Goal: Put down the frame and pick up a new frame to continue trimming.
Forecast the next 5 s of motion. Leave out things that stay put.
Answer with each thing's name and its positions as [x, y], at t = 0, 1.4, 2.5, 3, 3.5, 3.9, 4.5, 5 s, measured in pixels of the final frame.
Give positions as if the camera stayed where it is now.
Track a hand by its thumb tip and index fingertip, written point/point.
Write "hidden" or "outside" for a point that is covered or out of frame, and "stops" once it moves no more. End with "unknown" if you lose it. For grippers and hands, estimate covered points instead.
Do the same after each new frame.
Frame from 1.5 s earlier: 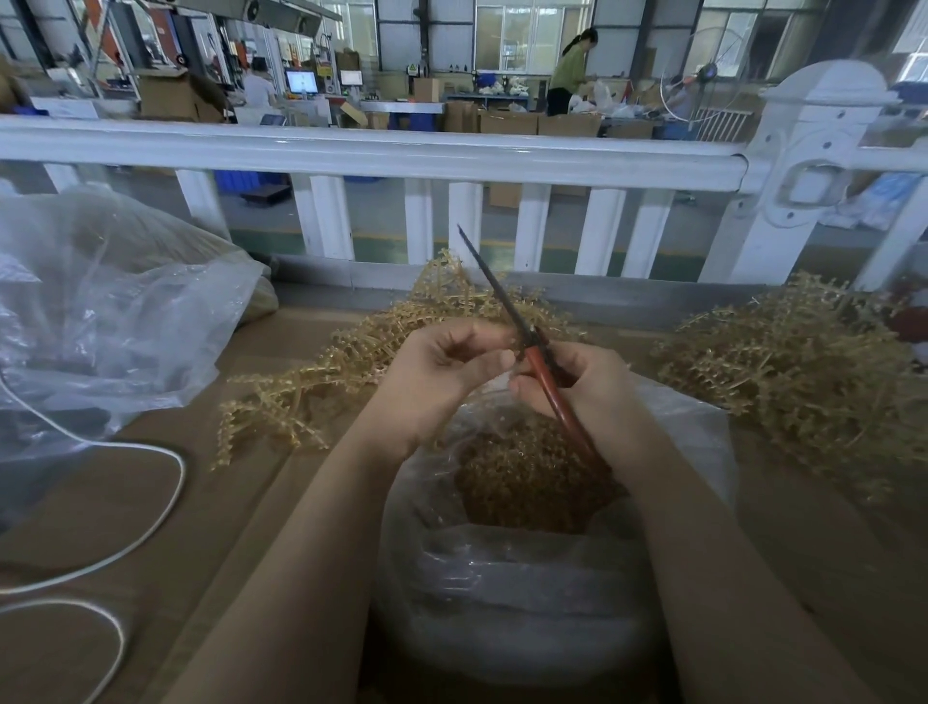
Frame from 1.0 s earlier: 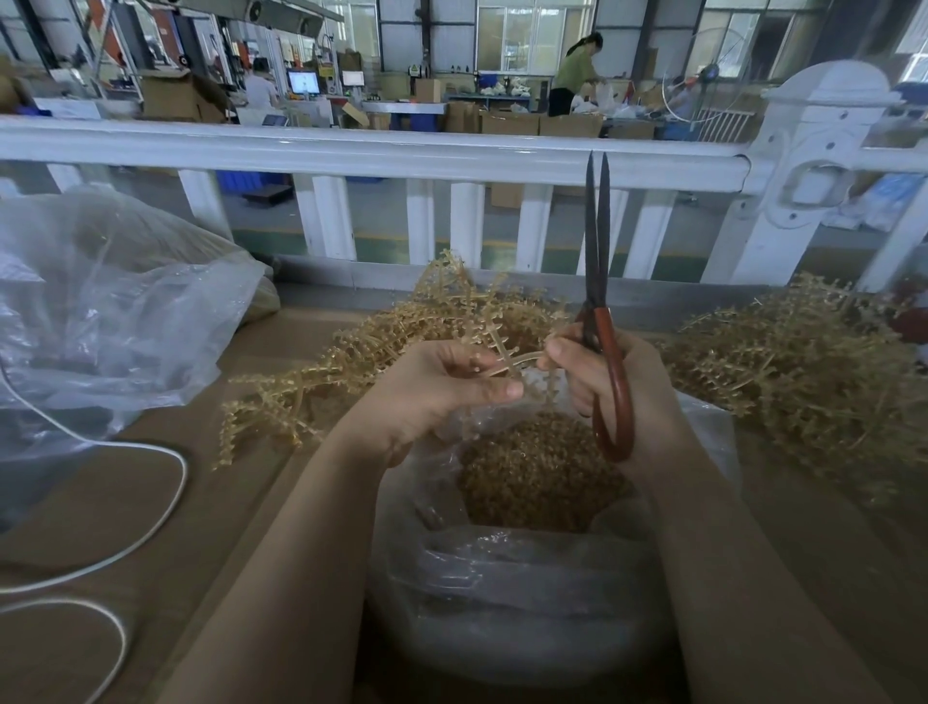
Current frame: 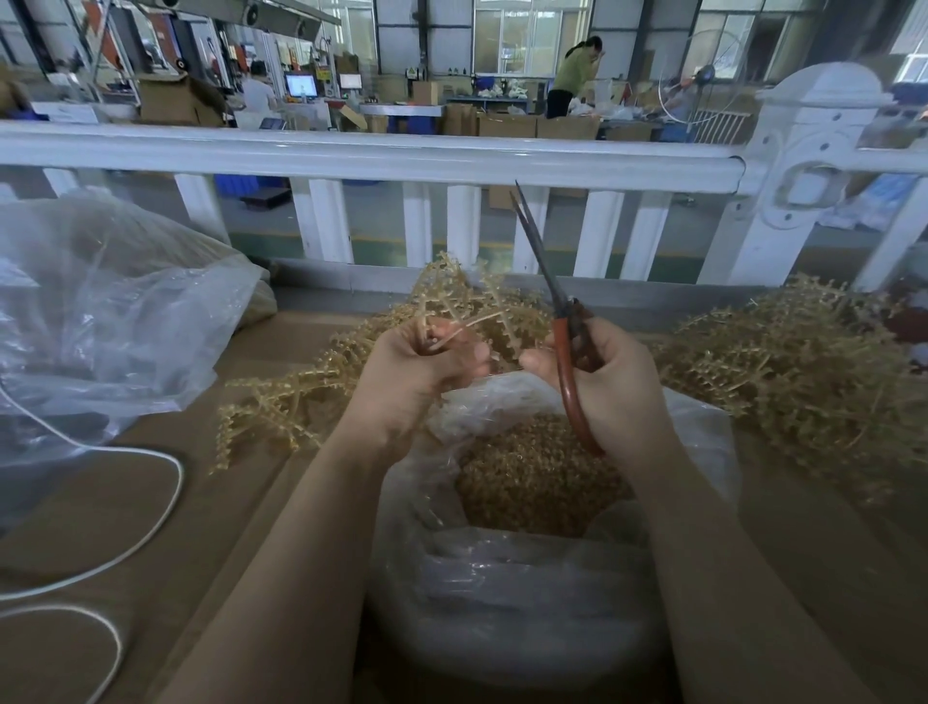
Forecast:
red-handled scissors: [563, 312] [519, 360] [545, 333] [520, 353] stops
golden plastic sprig frame: [461, 322] [421, 312] [485, 331] [444, 335] [450, 333] [446, 332] [441, 323] [442, 321]
left hand: [489, 359]/[474, 350] [458, 343]/[445, 327] [500, 353]/[500, 343] [457, 341]/[461, 344] [463, 340]/[466, 342] [459, 338]/[461, 341] [455, 329]/[455, 334] [457, 332]/[458, 332]
right hand: [512, 351]/[541, 340] [491, 396]/[527, 370] [513, 363]/[522, 365] [487, 389]/[526, 363] [489, 387]/[533, 371] [492, 385]/[535, 370] [492, 378]/[540, 373] [492, 379]/[543, 380]

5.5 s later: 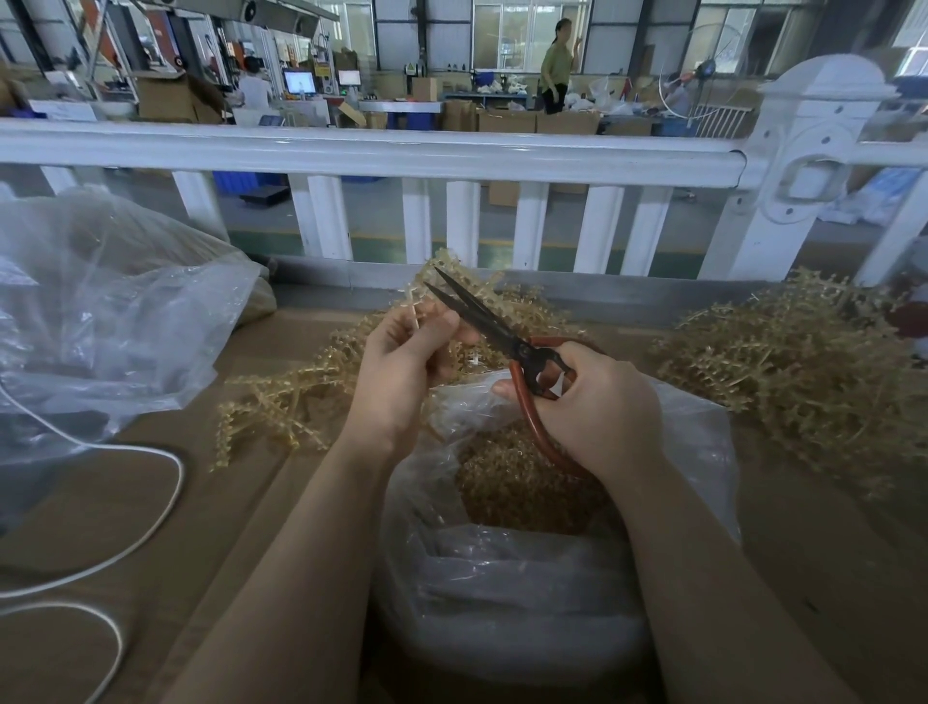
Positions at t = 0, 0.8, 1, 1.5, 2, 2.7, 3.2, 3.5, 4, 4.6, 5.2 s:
red-handled scissors: [523, 353] [524, 352] [523, 352] [524, 350] [524, 357] [546, 329] [541, 331] [520, 344] [519, 351] [517, 350] [547, 326]
golden plastic sprig frame: [439, 314] [457, 326] [458, 326] [458, 326] [460, 327] [483, 334] [484, 340] [468, 340] [466, 334] [471, 336] [481, 339]
left hand: [452, 318]/[457, 328] [457, 337]/[465, 340] [461, 339]/[466, 342] [461, 336]/[470, 335] [452, 331]/[462, 335] [478, 343]/[471, 320] [461, 327]/[468, 333] [449, 323]/[459, 329] [461, 328]/[475, 330] [463, 328]/[473, 334] [450, 325]/[458, 323]
right hand: [496, 379]/[533, 364] [497, 381]/[537, 367] [494, 378]/[540, 368] [494, 378]/[539, 371] [496, 381]/[527, 378] [516, 357]/[529, 365] [511, 356]/[530, 359] [487, 378]/[517, 356] [491, 379]/[530, 363] [492, 387]/[527, 378] [514, 354]/[533, 362]

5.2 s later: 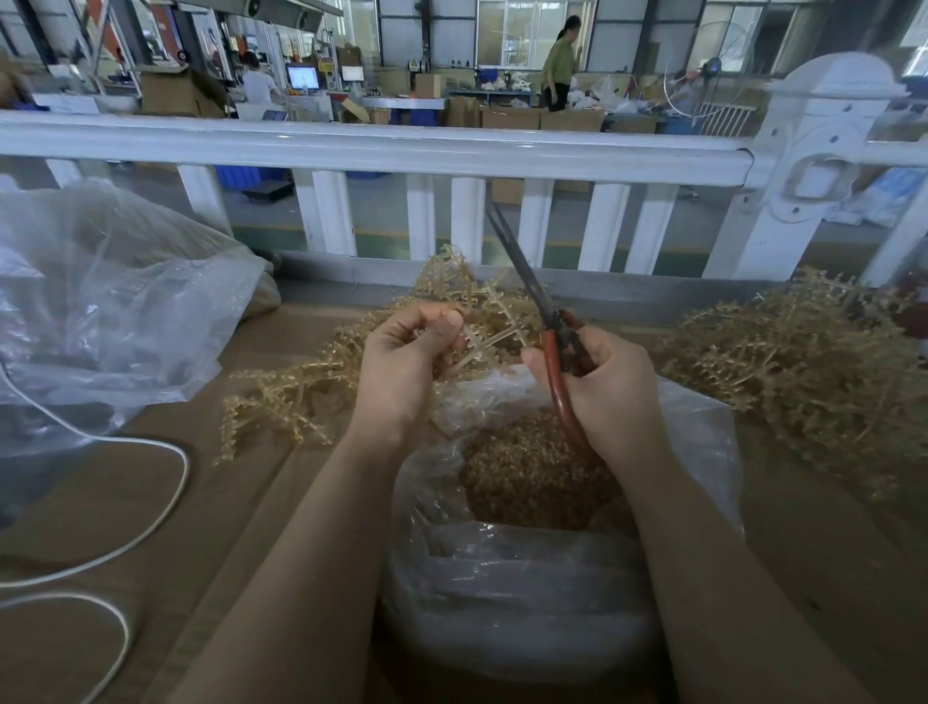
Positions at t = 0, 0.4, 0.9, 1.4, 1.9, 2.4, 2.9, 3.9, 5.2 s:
red-handled scissors: [552, 322] [564, 312] [616, 294] [610, 294] [560, 315] [522, 351] stops
golden plastic sprig frame: [486, 335] [503, 356] [523, 342] [517, 329] [462, 318] [443, 300] [445, 302] [447, 306] [455, 313]
left hand: [455, 321]/[464, 319] [480, 329]/[480, 333] [509, 391]/[504, 372] [493, 356]/[501, 346] [469, 328]/[470, 306] [459, 330]/[460, 314] [461, 328]/[463, 311] [463, 331]/[466, 323] [470, 338]/[472, 334]
right hand: [519, 350]/[538, 358] [527, 352]/[543, 343] [562, 334]/[572, 340] [560, 334]/[572, 332] [517, 351]/[543, 343] [486, 390]/[527, 365] [490, 388]/[530, 368] stops

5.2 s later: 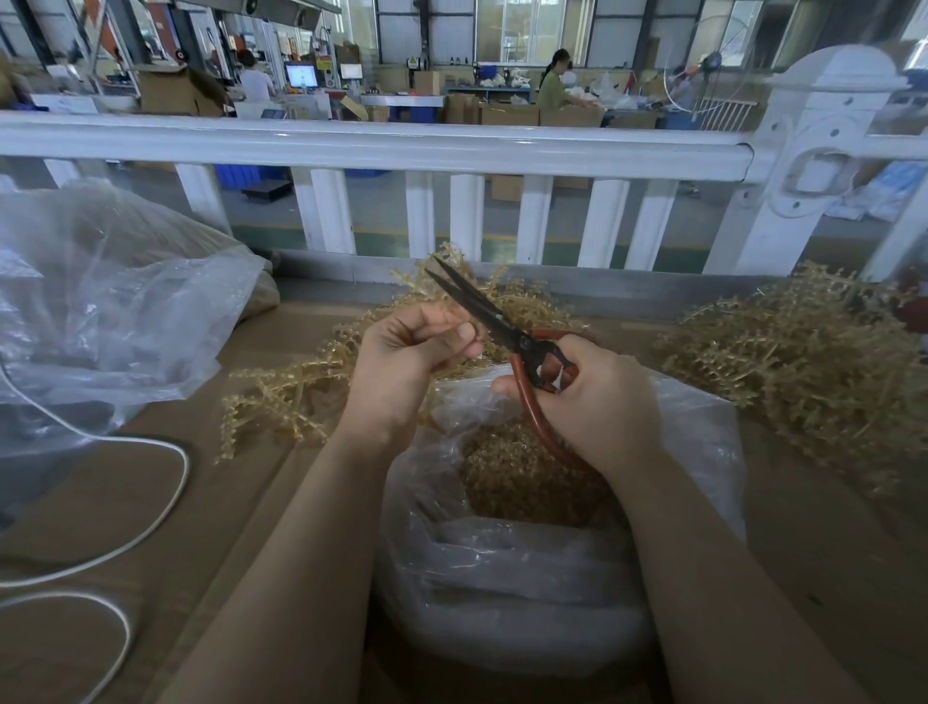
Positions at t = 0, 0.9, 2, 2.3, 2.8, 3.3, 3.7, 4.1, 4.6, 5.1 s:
golden plastic sprig frame: [454, 311] [501, 353] [459, 322] [459, 320] [454, 321] [452, 321] [450, 320] [460, 326] stops
left hand: [470, 336]/[471, 331] [493, 339]/[493, 352] [449, 320]/[467, 327] [450, 319]/[464, 327] [451, 322]/[451, 323] [447, 318]/[455, 316] [451, 316]/[454, 316] [455, 335]/[461, 334] [467, 334]/[471, 334] [467, 335]/[470, 337]
right hand: [494, 381]/[533, 368] [513, 366]/[522, 369] [496, 378]/[540, 361] [495, 374]/[542, 362] [494, 374]/[536, 362] stops

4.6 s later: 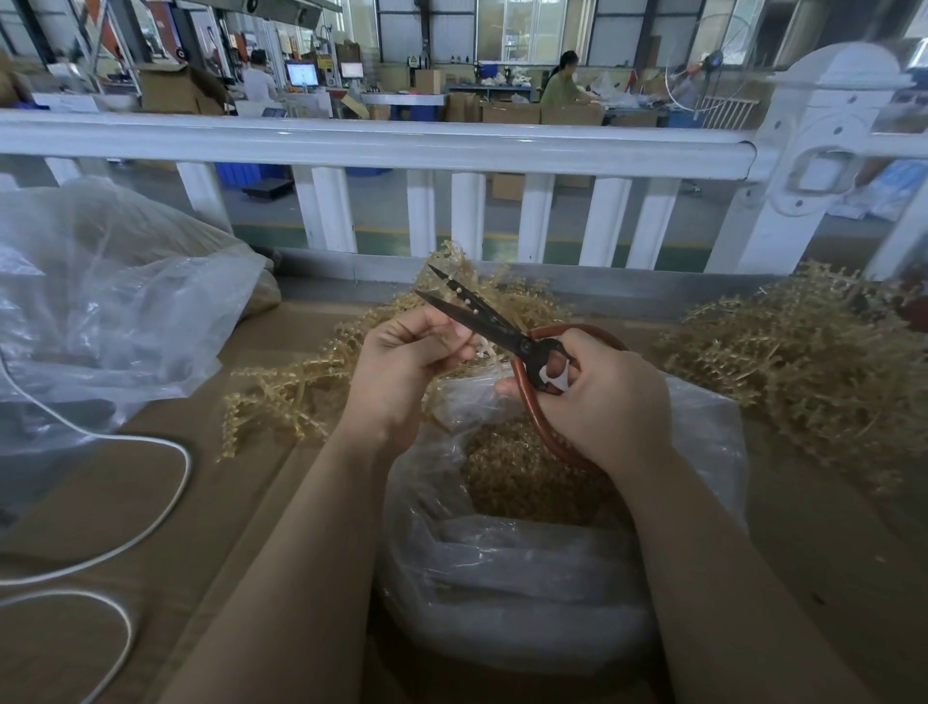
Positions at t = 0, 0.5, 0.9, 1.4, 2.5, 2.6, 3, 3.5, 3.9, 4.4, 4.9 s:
golden plastic sprig frame: [468, 322] [469, 322] [466, 331] [498, 350] [475, 339] [475, 339] [474, 333] stops
left hand: [468, 334]/[473, 334] [468, 335]/[472, 336] [462, 342]/[465, 335] [492, 355]/[489, 346] [461, 340]/[472, 334] [458, 340]/[471, 330] [461, 336]/[478, 335] [463, 333]/[477, 336] [460, 332]/[480, 326] [463, 333]/[478, 331] [469, 339]/[482, 342]
right hand: [494, 377]/[535, 357] [493, 380]/[532, 356] [498, 382]/[532, 359] [512, 359]/[529, 372] [497, 382]/[532, 357] stops

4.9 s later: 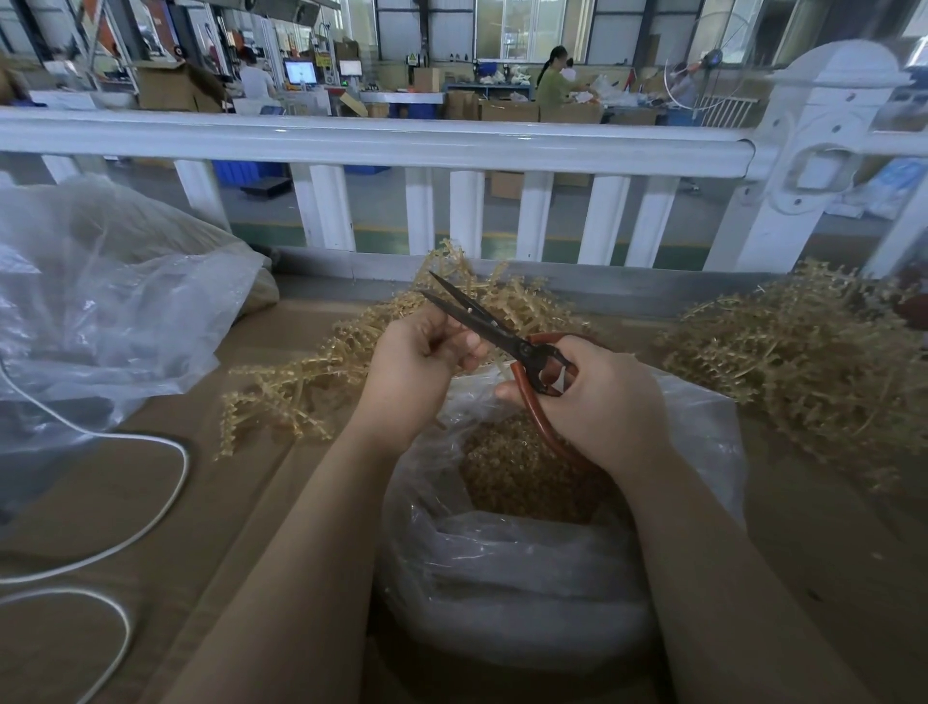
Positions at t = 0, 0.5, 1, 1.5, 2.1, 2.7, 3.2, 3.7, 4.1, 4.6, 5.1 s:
red-handled scissors: [523, 351] [522, 350] [547, 331] [550, 334] [550, 339] [548, 348] [547, 347] [544, 348] [544, 347] [566, 316] [561, 316]
golden plastic sprig frame: [473, 328] [473, 328] [460, 326] [458, 326] [431, 315] [303, 331] [202, 344] hidden hidden hidden hidden
golden plastic sprig frame: hidden hidden hidden hidden hidden hidden hidden hidden [440, 346] [444, 293] [485, 322]
left hand: [466, 337]/[480, 341] [464, 338]/[475, 342] [397, 316]/[406, 312] [391, 317]/[402, 316] [363, 311]/[373, 306] unknown
right hand: [495, 381]/[527, 357] [496, 384]/[526, 357] [511, 360]/[541, 360] [517, 356]/[546, 367] [514, 360]/[548, 376] [511, 368]/[549, 384] [510, 365]/[554, 390] [510, 366]/[553, 392] [509, 366]/[550, 389] [533, 335]/[547, 371] [530, 337]/[527, 354]

